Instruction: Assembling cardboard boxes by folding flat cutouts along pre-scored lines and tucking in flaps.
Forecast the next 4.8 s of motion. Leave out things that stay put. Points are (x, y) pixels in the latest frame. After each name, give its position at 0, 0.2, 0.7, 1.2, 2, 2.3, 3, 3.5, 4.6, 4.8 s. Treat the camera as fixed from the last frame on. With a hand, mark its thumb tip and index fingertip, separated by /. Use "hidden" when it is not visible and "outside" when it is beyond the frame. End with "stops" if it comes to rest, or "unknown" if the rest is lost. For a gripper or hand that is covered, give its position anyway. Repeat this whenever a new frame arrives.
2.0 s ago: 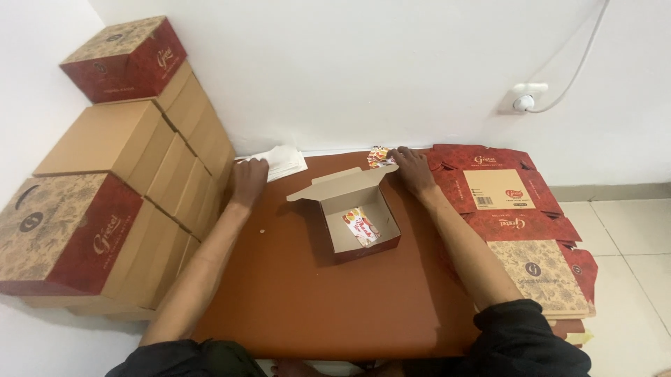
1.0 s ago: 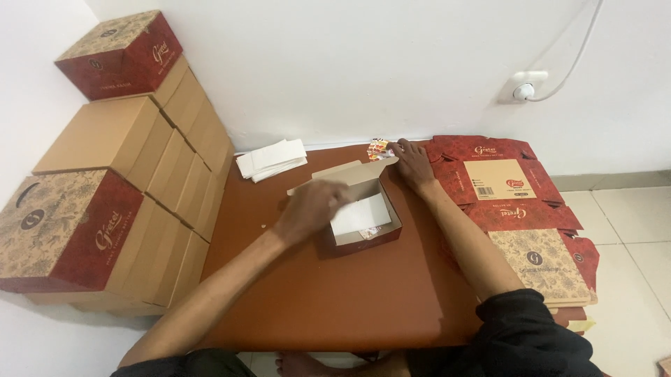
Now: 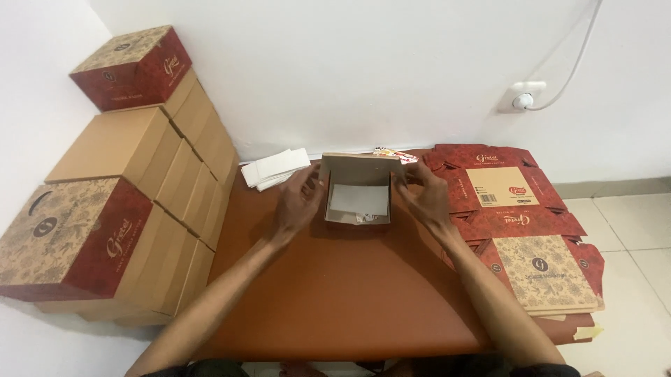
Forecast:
small red and tan patterned box: (360, 196) (362, 199) (364, 201) (363, 198) (360, 196) (360, 195) (345, 175) (155, 71) (81, 119) (81, 119)
left hand: (319, 183)/(320, 164) (323, 194)/(324, 166) (332, 207)/(334, 175) (334, 213)/(333, 180) (338, 215)/(349, 206) (342, 221)/(349, 211) (347, 209)/(324, 159) (208, 110)/(110, 73) (215, 146)/(186, 112) (310, 191)/(312, 154)
right hand: (394, 178)/(398, 173) (403, 178)/(403, 171) (395, 188)/(395, 167) (390, 209)/(383, 183) (374, 212)/(368, 204) (369, 216)/(367, 209) (374, 195)/(378, 172) (369, 195)/(375, 169) (396, 193)/(407, 177) (432, 193)/(442, 179)

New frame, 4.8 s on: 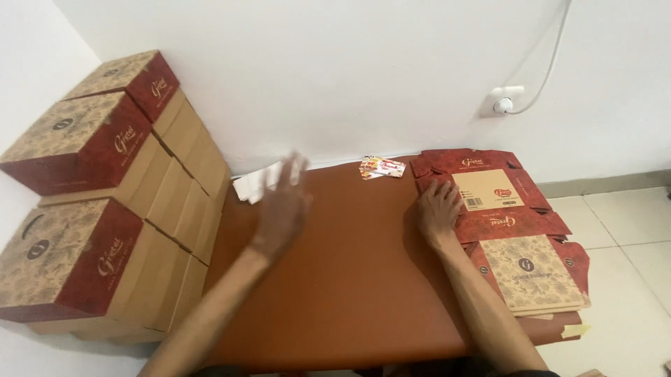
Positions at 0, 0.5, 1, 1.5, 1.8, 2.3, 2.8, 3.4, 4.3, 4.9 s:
flat red and tan box cutout: (504, 222) (495, 218) (506, 218) (513, 210) (510, 213) (510, 213) (505, 214) (509, 213) (506, 142) (401, 174)
left hand: (305, 198)/(305, 162) (334, 231)/(338, 213) (335, 230)/(338, 213) (335, 230)/(339, 212) (335, 230)/(339, 212) (335, 230)/(339, 212) (335, 231)/(338, 213) (334, 230)/(338, 212) (338, 233)/(336, 210) (342, 230)/(340, 209)
right hand: (426, 194)/(435, 181) (426, 188)/(426, 191) (438, 188)/(448, 185) (462, 180)/(466, 157) (421, 206)/(425, 174) (351, 245)/(347, 234) (426, 213)/(449, 195) (432, 198)/(451, 202) (510, 162)/(530, 124) (444, 146)/(446, 143)

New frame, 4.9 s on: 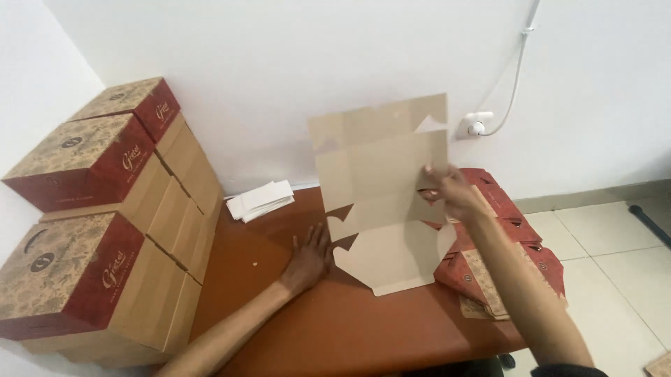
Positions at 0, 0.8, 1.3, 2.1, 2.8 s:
flat red and tan box cutout: (386, 194) (364, 202) (348, 203) (352, 208) (351, 208)
left hand: (333, 247)/(331, 228) (314, 260)/(316, 215) (317, 254)/(331, 237) stops
right hand: (424, 168)/(426, 165) (391, 180)/(400, 182) (379, 179)/(384, 174) (373, 226)/(372, 209) (364, 236)/(360, 235)

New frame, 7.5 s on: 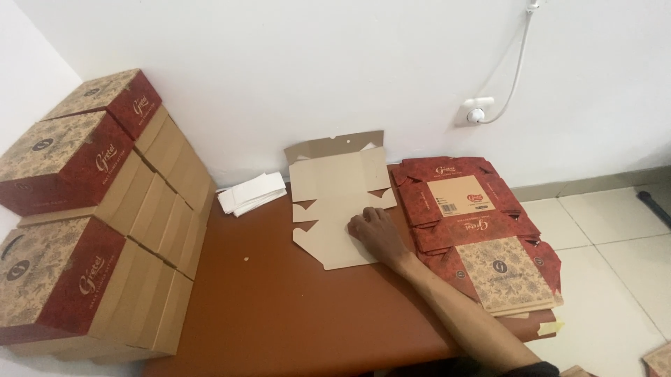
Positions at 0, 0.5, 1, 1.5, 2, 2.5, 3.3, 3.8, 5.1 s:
right hand: (354, 227)/(354, 227) (353, 228)/(352, 224) (349, 228)/(350, 222) (350, 229)/(348, 226) (346, 235)/(343, 230) (340, 238)/(340, 230) (340, 239)/(337, 227) (344, 233)/(338, 214) (339, 256)/(337, 233)

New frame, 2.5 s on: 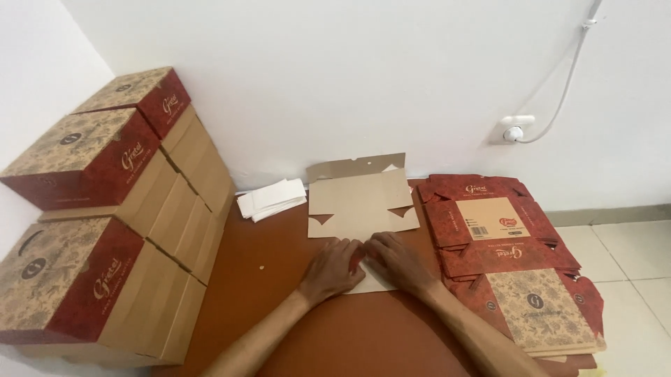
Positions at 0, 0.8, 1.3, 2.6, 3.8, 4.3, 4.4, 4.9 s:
left hand: (358, 268)/(360, 249) (355, 273)/(358, 254) (350, 272)/(354, 241) (357, 283)/(354, 268) (352, 264)/(334, 217) (349, 262)/(349, 237) (350, 260)/(349, 237) (344, 256)/(344, 229)
right hand: (368, 261)/(368, 252) (366, 261)/(364, 247) (371, 256)/(366, 235) (366, 281)/(364, 255) (381, 245)/(376, 219) (378, 244)/(372, 233) (378, 244)/(373, 232) (380, 239)/(378, 217)

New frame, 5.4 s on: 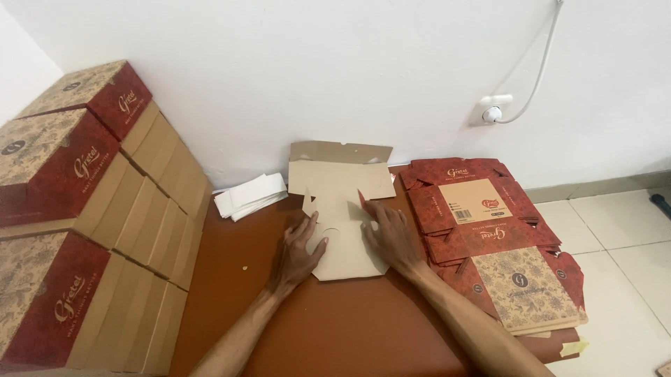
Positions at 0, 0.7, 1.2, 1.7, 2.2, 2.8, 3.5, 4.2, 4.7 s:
flat red and tan box cutout: (342, 212) (346, 198) (354, 188) (391, 178) (385, 180) (371, 194) (369, 200) stops
left hand: (324, 238)/(316, 211) (327, 242)/(319, 217) (321, 237)/(312, 210) (345, 269)/(342, 228) (334, 252)/(343, 232) (310, 237)/(317, 228) (314, 241)/(312, 236) stops
right hand: (364, 225)/(366, 202) (373, 213)/(391, 181) (379, 215)/(394, 181) (377, 218)/(419, 187) (368, 225)/(405, 195) (357, 232)/(361, 222) (381, 219)/(372, 201) (390, 218)/(375, 201) (385, 218)/(381, 198)

